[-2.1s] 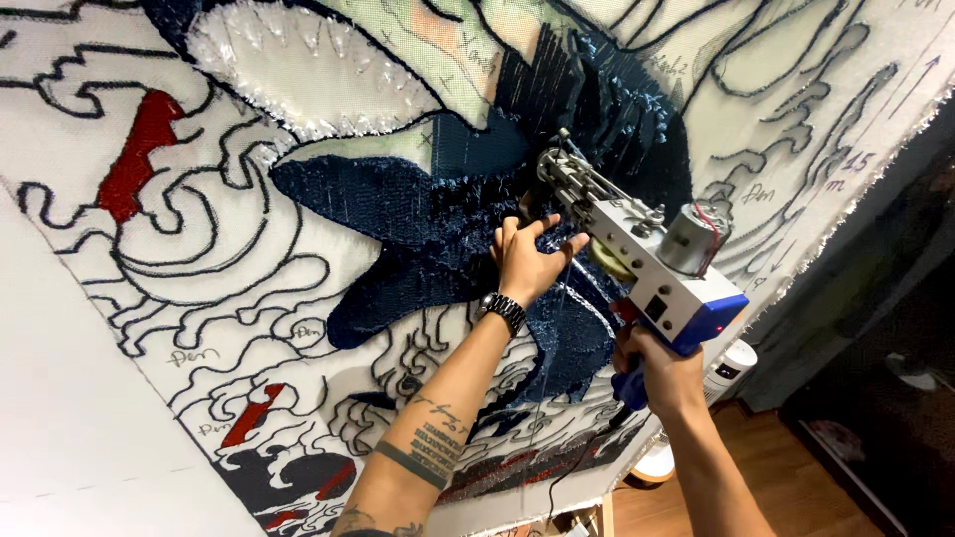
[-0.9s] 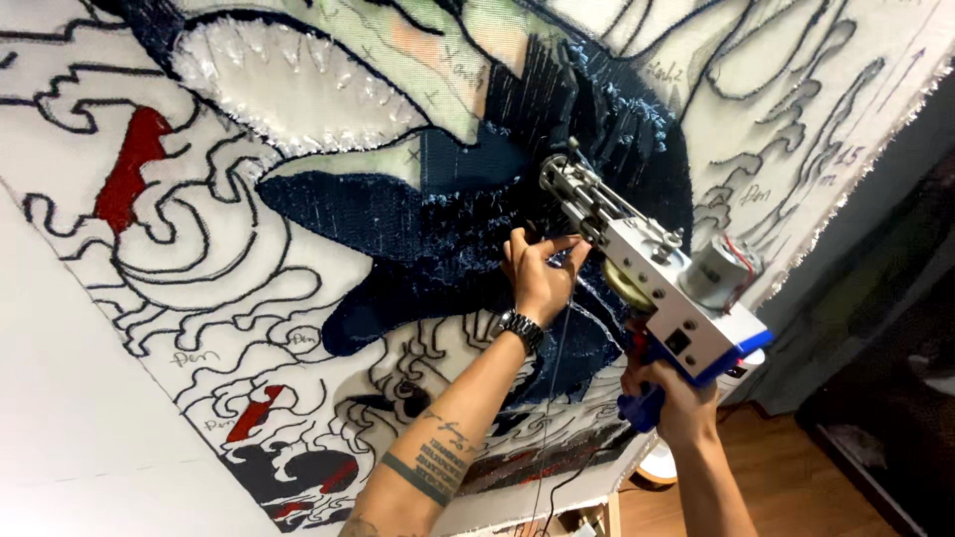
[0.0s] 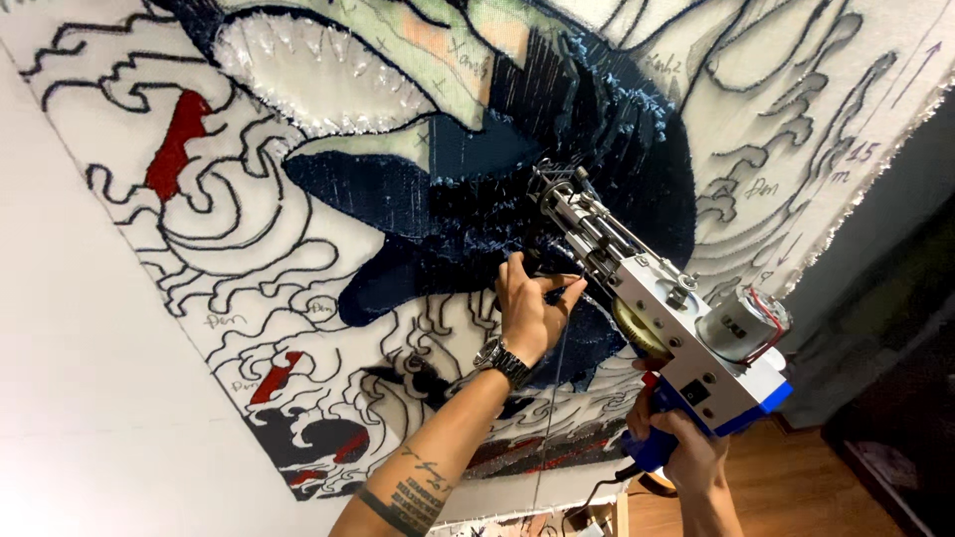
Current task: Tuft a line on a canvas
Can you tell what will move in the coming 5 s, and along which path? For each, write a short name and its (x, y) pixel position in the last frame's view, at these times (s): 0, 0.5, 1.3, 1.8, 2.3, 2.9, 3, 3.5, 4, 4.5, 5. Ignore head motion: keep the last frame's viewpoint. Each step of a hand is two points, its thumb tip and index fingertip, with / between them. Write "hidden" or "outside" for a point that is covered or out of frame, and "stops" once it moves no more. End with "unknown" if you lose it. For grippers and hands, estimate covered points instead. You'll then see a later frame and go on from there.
white and blue tufting gun: (675, 328) (645, 323) (566, 292) (553, 287) (541, 287) (474, 297) (483, 295) (489, 287) (489, 294) (493, 290) (481, 281)
small black thread snips: (549, 289) (519, 298) (450, 279) (451, 273) (447, 274) (377, 220) (376, 217) (387, 210) (398, 208) (399, 204) (394, 195)
thin dark yarn strand: (551, 410) (520, 414) (468, 415) (471, 409) (470, 404) (438, 383) stops
left hand: (582, 283)/(576, 287) (550, 290)/(542, 285) (477, 277)/(465, 257) (478, 279)/(465, 255) (473, 278)/(459, 253) (415, 246)/(408, 233) (415, 243)/(404, 228) (397, 239)/(404, 231) (388, 236)/(400, 248) (388, 236)/(402, 244) (383, 224)/(406, 225)
right hand: (655, 414)/(644, 364) (630, 408)/(613, 366) (560, 380)/(551, 347) (538, 375)/(543, 376) (526, 376)/(521, 381) (450, 372)/(451, 374) (447, 369)/(447, 378) (482, 362)/(489, 360) (459, 357)/(452, 354) (466, 356)/(458, 352) (454, 344)/(445, 353)

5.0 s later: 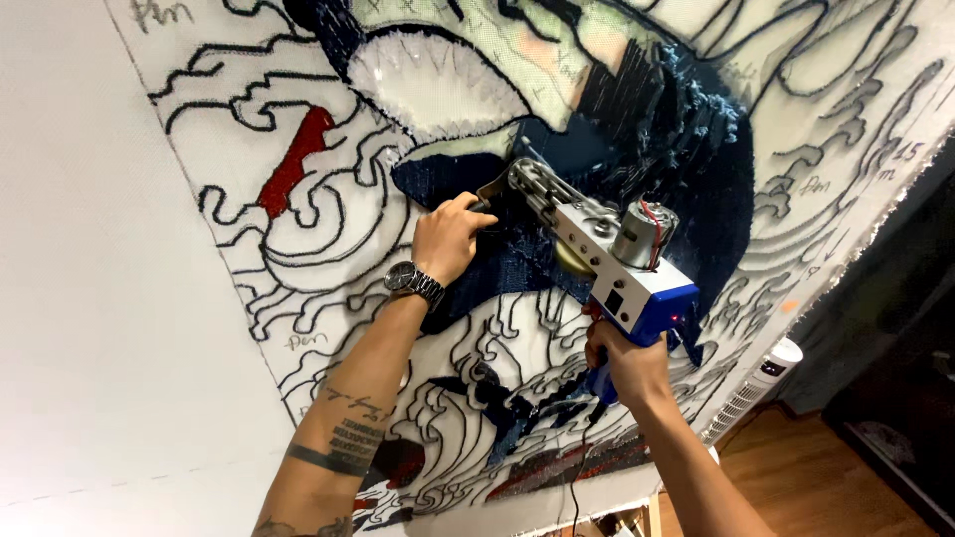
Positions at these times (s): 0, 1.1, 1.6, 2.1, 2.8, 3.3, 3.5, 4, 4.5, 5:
white and blue tufting gun: (616, 264) (627, 233) (636, 224) (673, 275) (693, 301) (673, 291) (667, 288) (636, 266) (620, 268) (617, 259)
small black thread snips: (483, 198) (487, 166) (490, 158) (556, 249) hidden hidden hidden (527, 259) (507, 235) (503, 219)
thin dark yarn strand: (530, 373) (530, 373) (530, 373) (555, 379) (556, 412) (541, 414) (546, 413) (542, 394) (532, 384) (537, 375)
left hand: (473, 227)/(494, 226) (472, 204)/(499, 196) (478, 201)/(503, 190) (589, 239)/(578, 229) (584, 277)/(576, 271) (574, 289)/(572, 284) (573, 286)/(570, 282) (560, 265)/(540, 249) (537, 244)/(517, 235) (554, 249)/(518, 220)
right hand: (590, 326)/(586, 335) (602, 292)/(592, 321) (604, 293)/(600, 319) (633, 320)/(649, 337) (682, 376)/(682, 335) (661, 376)/(658, 369) (657, 368)/(653, 358) (615, 349)/(622, 367) (595, 343)/(594, 351) (603, 328)/(603, 345)

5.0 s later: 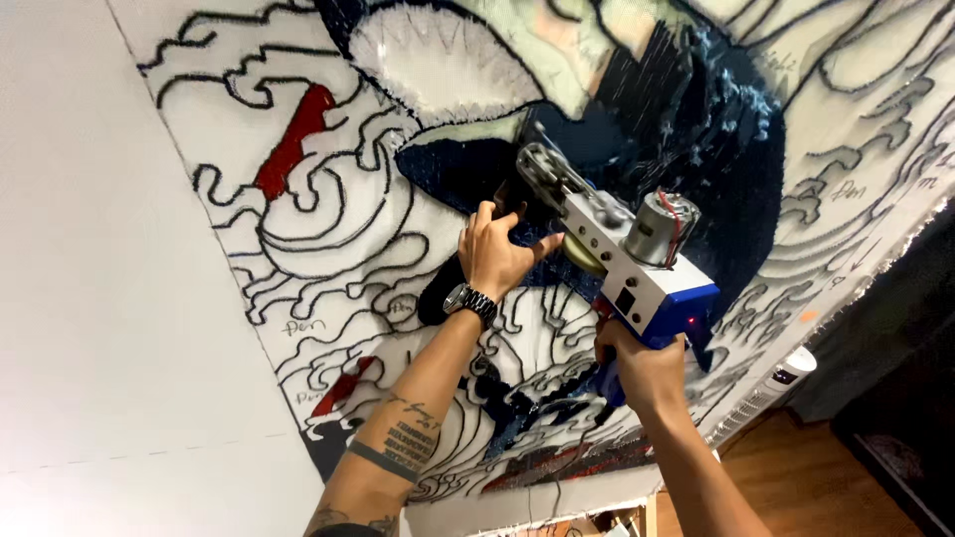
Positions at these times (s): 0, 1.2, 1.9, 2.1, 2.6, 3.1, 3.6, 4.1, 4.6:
white and blue tufting gun: (624, 258) (655, 224) (716, 294) (735, 313) (703, 310) (678, 298) (658, 282) (625, 252) (614, 248)
small black thread snips: (507, 209) (519, 170) hidden hidden hidden hidden hidden (531, 246) (509, 211)
thin dark yarn strand: (534, 373) (550, 360) (573, 402) (565, 418) (553, 428) (547, 412) (543, 405) (531, 377) (527, 372)
left hand: (559, 243)/(523, 210) (583, 209)/(544, 179) (613, 236)/(605, 230) (621, 248)/(613, 244) (589, 273)/(585, 275) (584, 276)/(578, 278) (578, 265)/(570, 266) (562, 243)/(551, 242) (560, 237)/(531, 211)
right hand: (604, 330)/(602, 349) (623, 286)/(617, 299) (680, 377)/(674, 336) (711, 395)/(695, 346) (675, 388)/(664, 375) (657, 384)/(651, 374) (638, 366)/(638, 375) (600, 330)/(605, 345) (593, 324)/(581, 319)

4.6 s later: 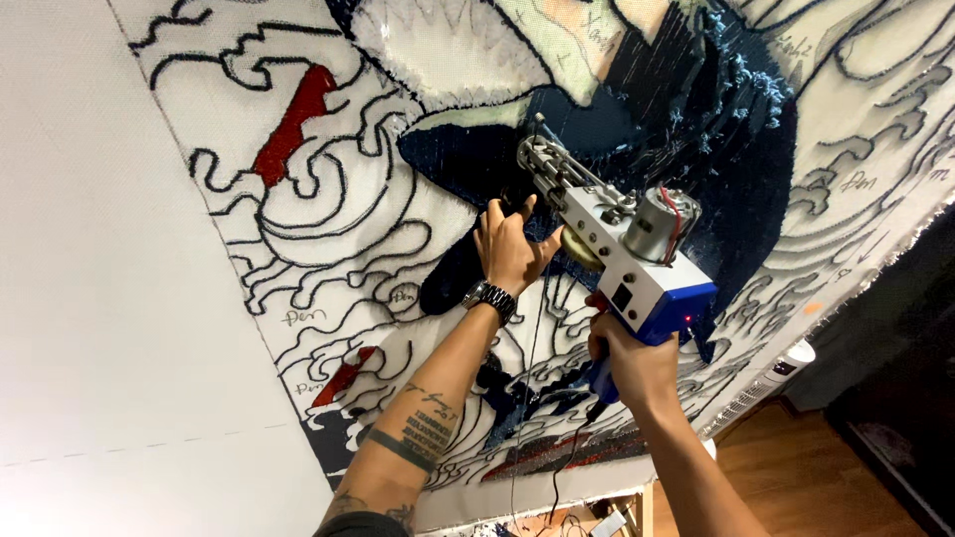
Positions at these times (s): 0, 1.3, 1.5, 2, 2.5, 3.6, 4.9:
white and blue tufting gun: (619, 248) (647, 211) (660, 205) (710, 274) (719, 300) (680, 284) (629, 250)
small black thread snips: (510, 206) (514, 163) (519, 154) hidden hidden (548, 266) (506, 206)
thin dark yarn strand: (528, 373) (543, 348) (549, 344) (557, 378) (557, 407) (555, 404) (546, 375)
left hand: (563, 233)/(533, 206) (581, 195)/(539, 160) (583, 188)/(542, 157) (605, 220)/(596, 214) (602, 254)/(596, 251) (581, 258)/(577, 259) (559, 233)/(527, 200)
right hand: (597, 326)/(584, 320) (619, 280)/(614, 315) (621, 280)/(620, 313) (677, 363)/(680, 321) (699, 387)/(691, 339) (666, 368)/(660, 343) (609, 336)/(604, 333)

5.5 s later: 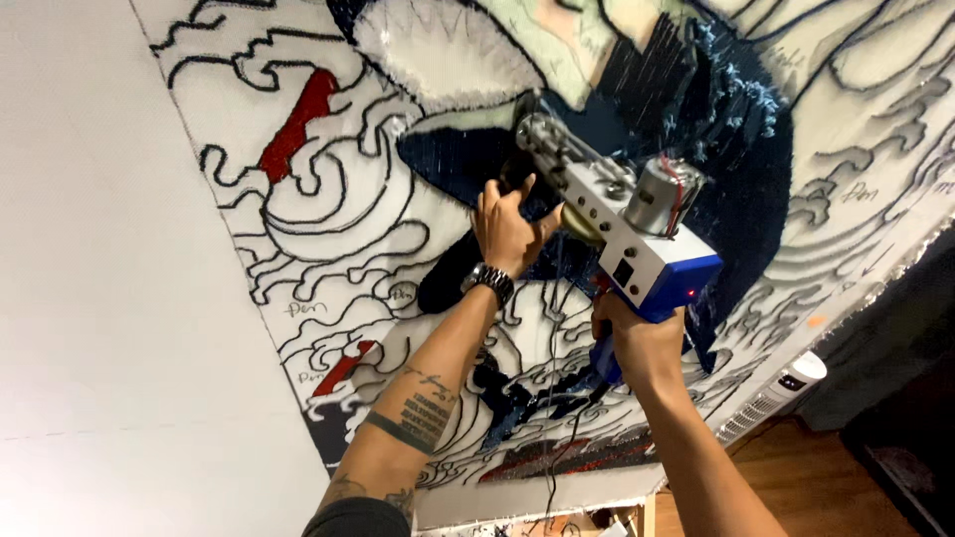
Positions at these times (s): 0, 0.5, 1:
white and blue tufting gun: (624, 227) (632, 215) (657, 251)
small black thread snips: (507, 182) (510, 166) (545, 219)
left hand: (563, 212)/(530, 183) (569, 192)/(534, 163) (579, 209)/(574, 202)
right hand: (600, 306)/(597, 328) (605, 282)/(600, 305) (603, 305)/(617, 307)

